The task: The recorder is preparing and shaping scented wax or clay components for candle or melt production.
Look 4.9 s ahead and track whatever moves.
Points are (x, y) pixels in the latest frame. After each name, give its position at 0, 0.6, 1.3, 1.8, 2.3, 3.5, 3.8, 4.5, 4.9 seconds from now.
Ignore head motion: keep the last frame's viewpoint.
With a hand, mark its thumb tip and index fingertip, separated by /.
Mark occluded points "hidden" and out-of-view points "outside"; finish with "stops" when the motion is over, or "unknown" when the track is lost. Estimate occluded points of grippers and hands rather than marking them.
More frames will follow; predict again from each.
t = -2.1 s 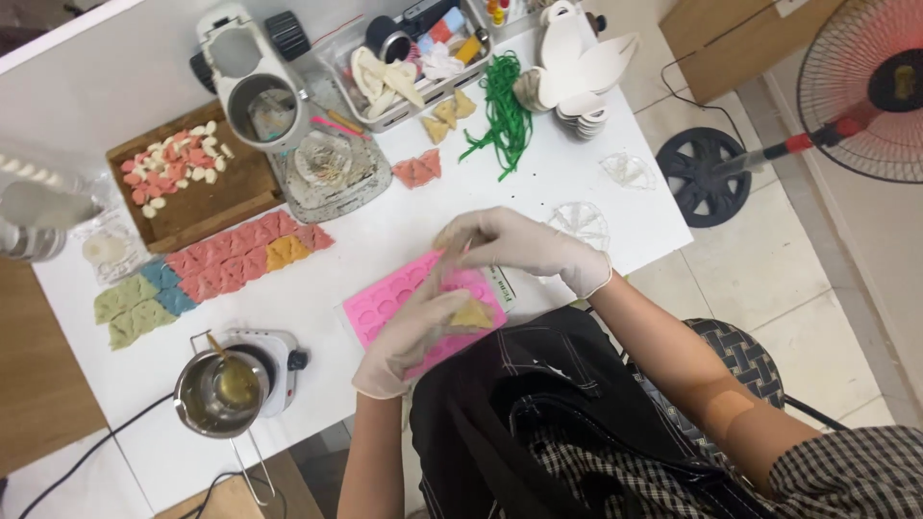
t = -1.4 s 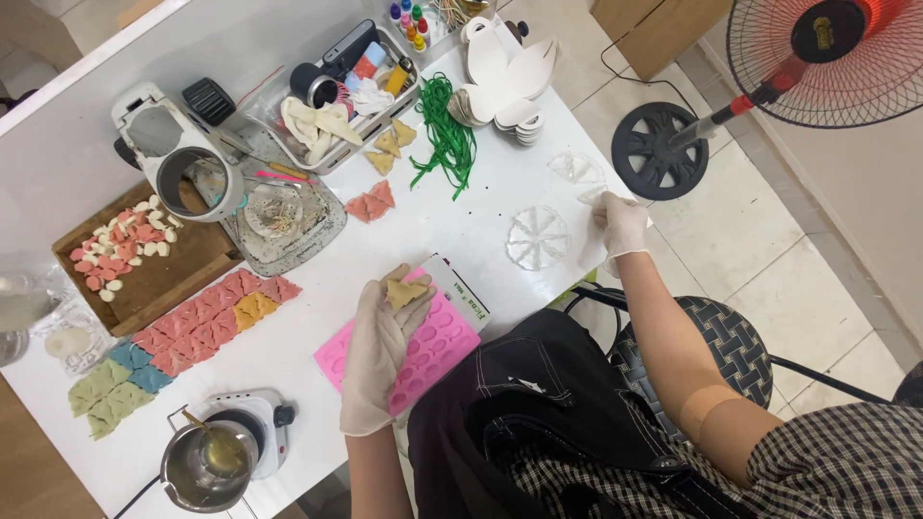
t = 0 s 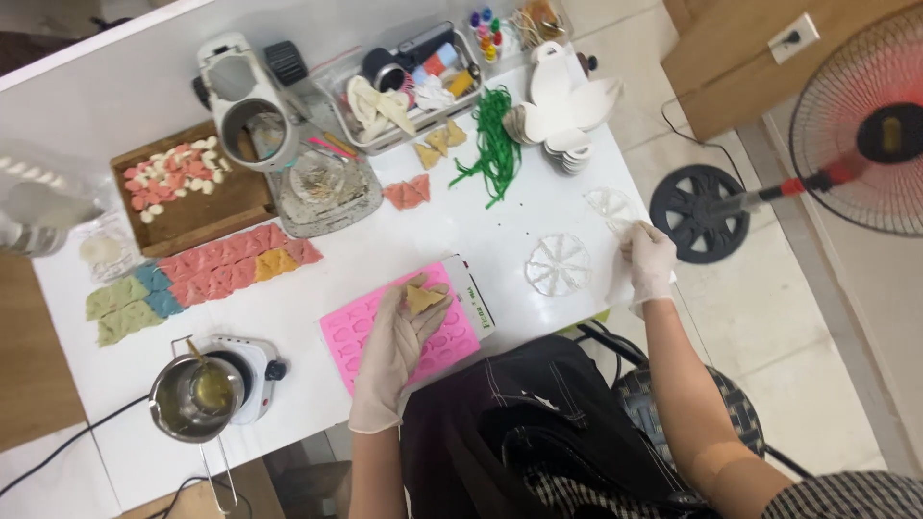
yellow triangular wax piece: (423, 298) (354, 315) (112, 341) (128, 315) (147, 287) (86, 287) (67, 287) stops
left hand: (394, 291)/(425, 281) (321, 329)/(337, 302) (74, 357)/(91, 339) (96, 318)/(106, 314) (127, 274)/(128, 273) (28, 272)/(68, 287) outside/(24, 227) (364, 293)/(358, 270) (374, 329)/(367, 310)
right hand: (640, 227)/(638, 222) (601, 185)/(609, 173) (487, 216)/(490, 203) (497, 234)/(500, 224) (506, 246)/(514, 243) (500, 241)/(502, 233) (484, 231)/(484, 219) (458, 163)/(459, 134) (450, 147)/(452, 107)

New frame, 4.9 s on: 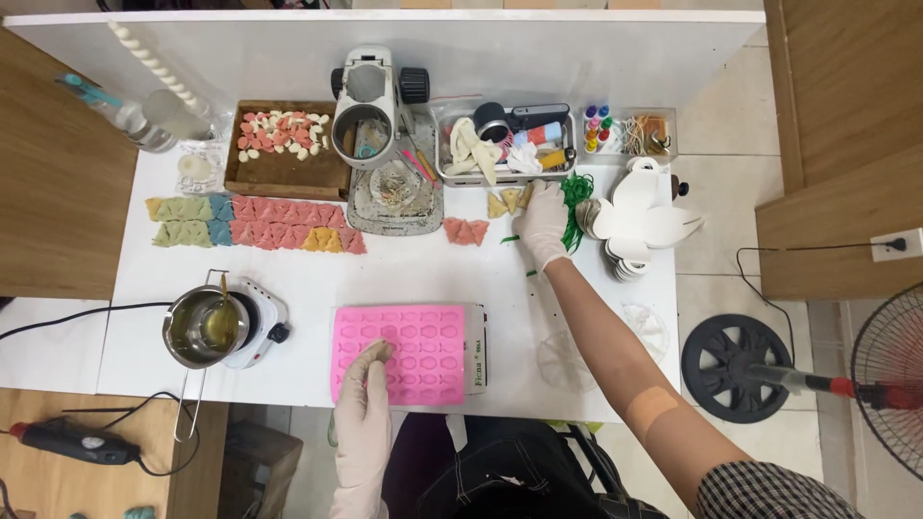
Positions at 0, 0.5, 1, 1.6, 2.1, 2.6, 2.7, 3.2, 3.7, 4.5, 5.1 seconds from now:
yellow triangular wax piece: (496, 206) (507, 216) (427, 319) (368, 337) (394, 321) (405, 322) (414, 323) (418, 326) (427, 324) (478, 325) (491, 312)
left hand: (379, 368)/(381, 346) (396, 365)/(398, 340) (424, 317)/(431, 288) (388, 329)/(401, 300) (412, 333)/(418, 306) (424, 334)/(418, 307) (418, 330)/(422, 308) (425, 325)/(437, 319) (419, 316)/(431, 313) (352, 278)/(360, 276) (206, 114)/(205, 110)
right hand: (520, 220)/(536, 187) (504, 231)/(514, 211) (423, 344)/(436, 287) (390, 363)/(404, 316) (418, 334)/(426, 319) (439, 324)/(435, 316) (445, 323)/(439, 318) (436, 327)/(441, 317) (453, 321)/(452, 317) (511, 323)/(502, 326) (527, 318)/(524, 316)

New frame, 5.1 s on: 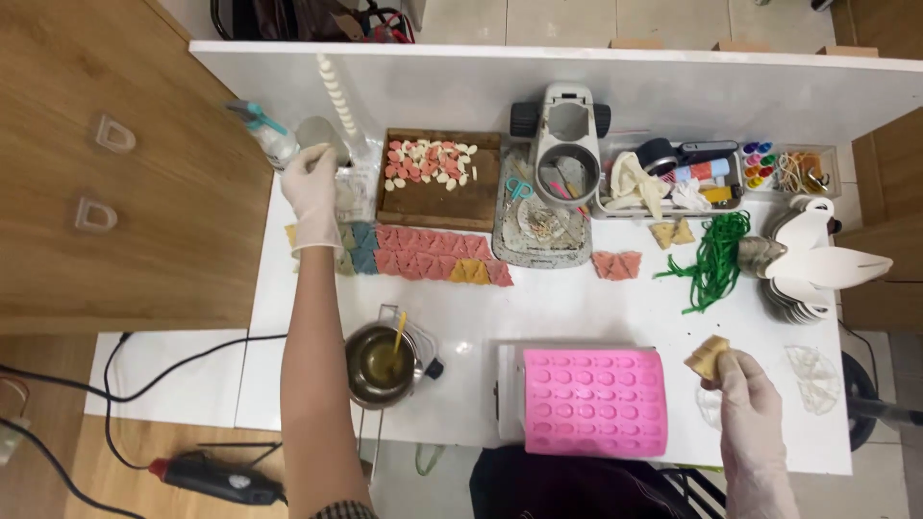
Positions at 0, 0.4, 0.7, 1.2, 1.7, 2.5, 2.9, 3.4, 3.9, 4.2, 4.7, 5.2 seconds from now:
yellow triangular wax piece: (707, 359) (702, 377) (663, 347) (589, 348) (592, 373) (602, 379) (598, 376) (592, 364) (612, 364) (613, 362) (609, 365) (621, 371)
left hand: (337, 152)/(333, 147) (294, 144)/(305, 155) (330, 152)/(337, 152) (581, 364)/(580, 346) (593, 375)/(590, 364) (598, 370)/(595, 361) (594, 367)/(589, 359) (582, 358)/(582, 347) (604, 364)/(596, 347) (601, 363)/(598, 349) (590, 363)/(595, 353) (599, 362)/(620, 356)
right hand: (726, 360)/(710, 356) (720, 378)/(710, 375) (681, 350)/(669, 347) (597, 357)/(600, 351) (605, 376)/(603, 376) (612, 375)/(606, 373) (607, 372)/(604, 368) (628, 372)/(612, 360) (632, 369)/(610, 368) (630, 369)/(612, 363) (632, 369)/(625, 363) (641, 409)/(666, 355)

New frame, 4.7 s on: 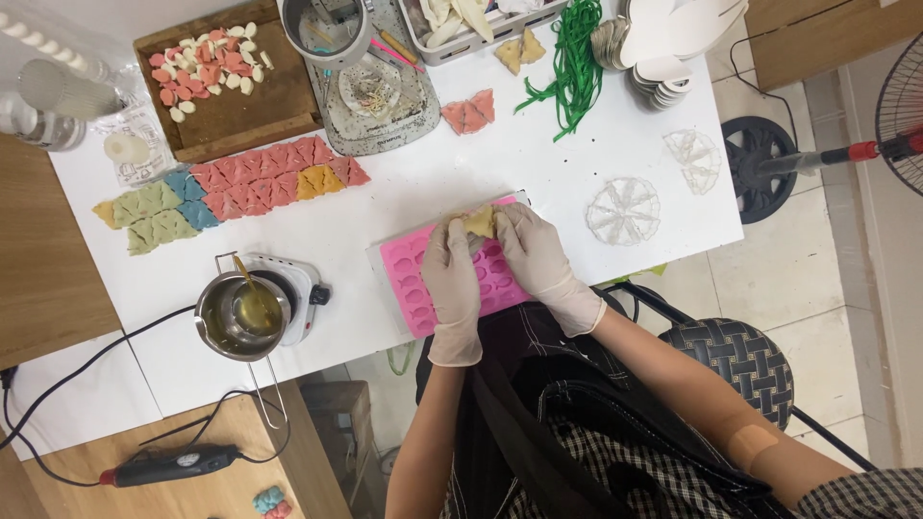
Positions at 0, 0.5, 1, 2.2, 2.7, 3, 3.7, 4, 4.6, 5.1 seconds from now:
yellow triangular wax piece: (479, 222) (487, 225) (502, 236) (504, 244) (506, 234) (501, 236) (493, 254) (492, 253) (489, 241) (484, 251)
left hand: (456, 226)/(465, 214) (459, 223)/(486, 209) (482, 239)/(510, 232) (495, 249)/(514, 228) (498, 249)/(490, 224) (495, 257)/(485, 226) (493, 269)/(484, 246) (489, 266)/(479, 245) (446, 234)/(479, 220) (453, 234)/(488, 214)
right hand: (501, 219)/(497, 214) (493, 259)/(503, 195) (498, 268)/(496, 206) (503, 275)/(503, 212) (509, 267)/(493, 203) (515, 257)/(505, 223) (506, 266)/(497, 244) (506, 264)/(498, 238) (498, 270)/(503, 223) (489, 283)/(495, 228)

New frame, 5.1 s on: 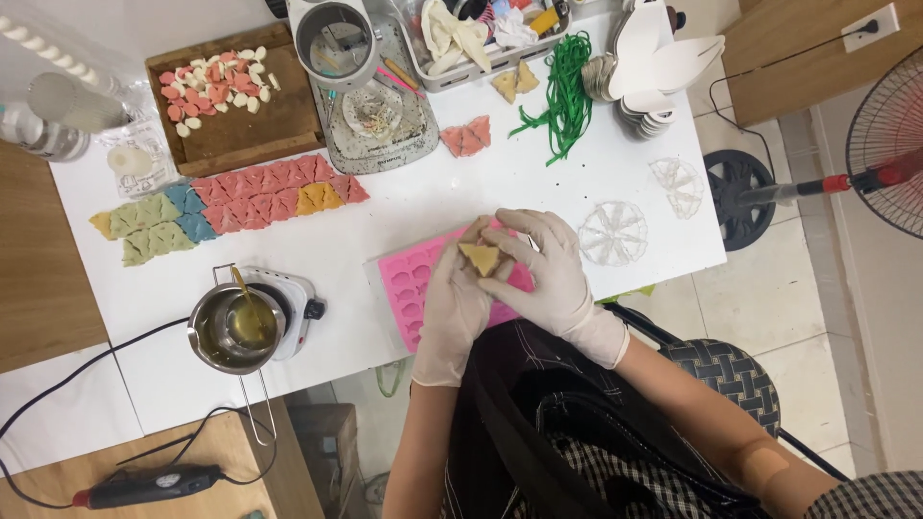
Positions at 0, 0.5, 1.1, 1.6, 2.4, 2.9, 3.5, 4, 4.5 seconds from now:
yellow triangular wax piece: (480, 258) (487, 278) (490, 290) (500, 288) (528, 228) (524, 224) stops
left hand: (451, 242)/(484, 224) (455, 255)/(488, 246) (464, 255)/(493, 245) (473, 253)/(508, 248) (532, 259)/(536, 255) (543, 249)/(530, 236) (533, 247)/(523, 236) stops
right hand: (485, 288)/(492, 233) (493, 309)/(474, 247) (498, 311)/(492, 253) (503, 321)/(487, 264) (546, 230)/(509, 208) (554, 214)/(500, 225) (546, 217)/(501, 224) (539, 222)/(502, 221) (538, 222)/(501, 223)

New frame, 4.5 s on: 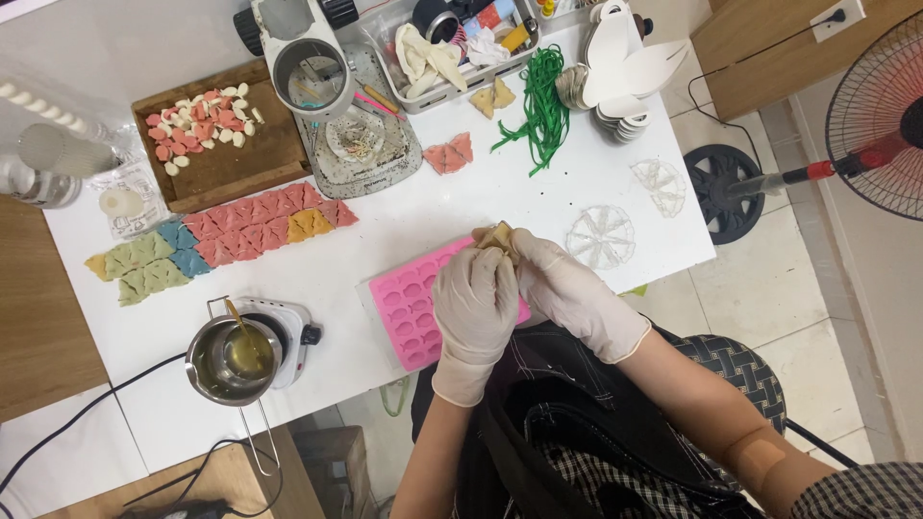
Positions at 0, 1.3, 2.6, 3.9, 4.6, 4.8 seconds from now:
yellow triangular wax piece: (496, 238) (501, 253) (500, 259) (480, 258) (476, 261) (476, 267)
left hand: (506, 259)/(496, 252) (496, 268)/(503, 270) (479, 266)/(476, 242) (481, 275)/(470, 261) (477, 277)/(459, 255) (470, 282)/(456, 261)
right hand: (517, 232)/(482, 236) (520, 249)/(490, 225) (507, 283)/(504, 215) (496, 270)/(491, 254) (495, 276)/(491, 259) (496, 279)/(486, 257)

